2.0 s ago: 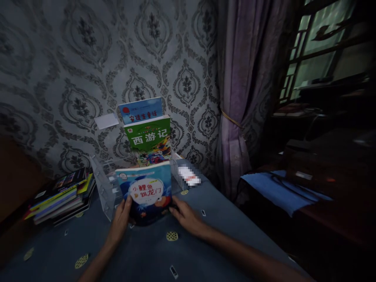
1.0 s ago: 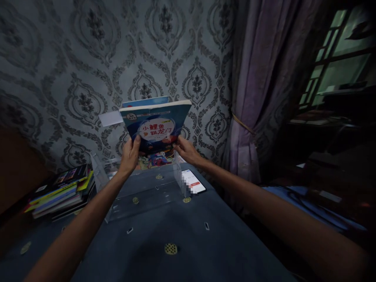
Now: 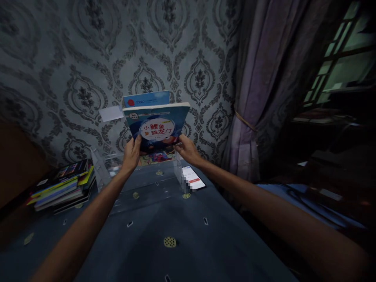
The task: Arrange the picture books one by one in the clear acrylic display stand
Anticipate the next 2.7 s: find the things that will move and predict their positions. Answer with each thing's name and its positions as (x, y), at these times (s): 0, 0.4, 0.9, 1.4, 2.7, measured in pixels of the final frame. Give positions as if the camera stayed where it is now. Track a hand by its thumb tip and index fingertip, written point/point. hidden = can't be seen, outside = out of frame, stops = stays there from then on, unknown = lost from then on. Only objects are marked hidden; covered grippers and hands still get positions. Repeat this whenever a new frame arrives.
blue picture book with orange carp: (157, 129) (155, 132) (154, 139) (156, 140) (159, 138)
left hand: (139, 134)/(145, 135) (142, 136)/(140, 141) (141, 142)/(132, 139) (139, 142)/(135, 141) (136, 146)/(134, 142)
right hand: (174, 146)/(171, 142) (175, 141)/(173, 139) (175, 140)/(172, 134) (175, 140)/(170, 140) (176, 149)/(173, 140)

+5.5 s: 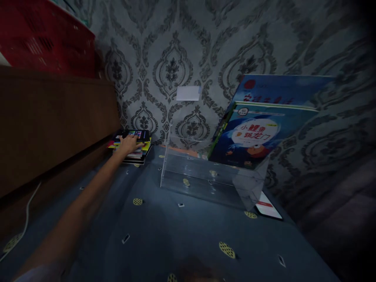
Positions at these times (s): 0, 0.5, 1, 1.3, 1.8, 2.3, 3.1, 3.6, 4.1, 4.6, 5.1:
black book with colorful panels: (132, 137) (129, 140) (129, 163) (126, 197) (127, 199) (169, 259) (234, 268) (234, 244) (229, 274) (232, 272) (235, 267)
left hand: (143, 142)/(138, 139) (136, 147)/(135, 143) (120, 178)/(130, 173) (115, 212)/(125, 200) (122, 196)/(121, 183) (154, 246)/(162, 220) (212, 249)/(215, 229) (207, 247)/(215, 233) (205, 245)/(210, 233) (204, 233)/(207, 223) (205, 233)/(205, 222)

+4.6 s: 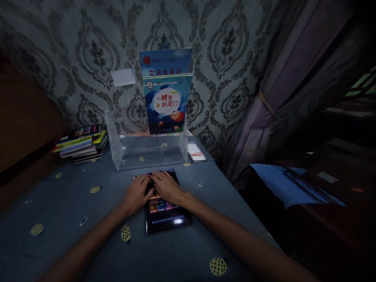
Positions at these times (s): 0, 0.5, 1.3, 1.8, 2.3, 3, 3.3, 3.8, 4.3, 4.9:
black book with colorful panels: (165, 201) (166, 199) (165, 198) (165, 201) (165, 200) (165, 200) (164, 200) (165, 199) (166, 195) (164, 185)
left hand: (152, 187)/(154, 180) (152, 187)/(153, 180) (168, 180)/(172, 174) (169, 179)/(174, 173) (170, 181)/(176, 176) (172, 184)/(178, 176) (171, 186)/(178, 182) (174, 192)/(180, 189) (179, 228)/(183, 189) (177, 213)/(182, 190)
right hand: (155, 185)/(149, 179) (170, 180)/(165, 173) (178, 169)/(172, 163) (180, 178)/(172, 171) (182, 185)/(172, 181) (183, 184)/(173, 183) (184, 185)/(176, 185) (184, 184)/(175, 180) (184, 183)/(176, 173) (182, 182)/(175, 176)

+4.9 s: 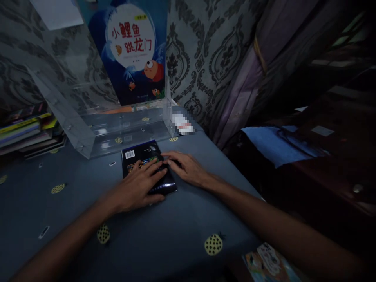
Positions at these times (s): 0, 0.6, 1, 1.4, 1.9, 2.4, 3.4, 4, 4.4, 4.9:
black book with colorful panels: (146, 168) (146, 168) (147, 168) (145, 173) (143, 174) (141, 173) (150, 177) (141, 184) (144, 181) (143, 181)
left hand: (164, 197)/(169, 170) (167, 194)/(171, 185) (163, 195)/(174, 194) (152, 211)/(171, 196) (115, 231)/(137, 208) (117, 234)/(134, 211) (110, 223)/(127, 210) (156, 201)/(154, 186) (168, 192)/(164, 183) (167, 191)/(164, 183)
right hand: (168, 161)/(158, 155) (169, 164)/(159, 163) (169, 167)/(159, 166) (174, 189)/(163, 186) (178, 201)/(165, 188) (129, 216)/(117, 201) (151, 159)/(146, 152) (171, 165)/(170, 174) (174, 166)/(170, 172) (176, 166)/(168, 169)

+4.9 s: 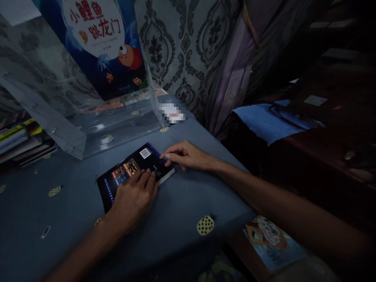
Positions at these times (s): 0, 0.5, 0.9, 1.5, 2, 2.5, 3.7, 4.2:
black book with colorful panels: (133, 175) (133, 174) (132, 175) (136, 182) (135, 182) (133, 182) (138, 182) (135, 184)
left hand: (156, 180)/(155, 173) (155, 180)/(155, 174) (157, 182)/(155, 174) (146, 205)/(151, 184) (147, 219)/(150, 205) (144, 215)/(151, 205) (126, 180)/(127, 164) (126, 180)/(128, 164)
right hand: (164, 156)/(159, 160) (165, 166)/(158, 162) (169, 176)/(157, 167) (156, 152)/(144, 152) (159, 172)/(147, 171) (166, 206)/(150, 202) (142, 162)/(143, 147) (154, 202)/(143, 179)

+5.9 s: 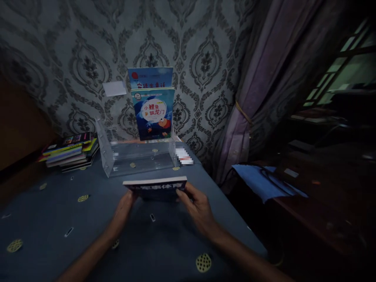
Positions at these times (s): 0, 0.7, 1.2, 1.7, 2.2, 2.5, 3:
black book with colorful panels: (156, 190) (148, 186) (157, 192) (159, 198) stops
right hand: (176, 190)/(175, 197) (168, 183)/(163, 176) (168, 187)/(162, 179) (167, 192)/(160, 184) (174, 187)/(160, 185) (161, 188)/(154, 185) (159, 185)/(154, 178)

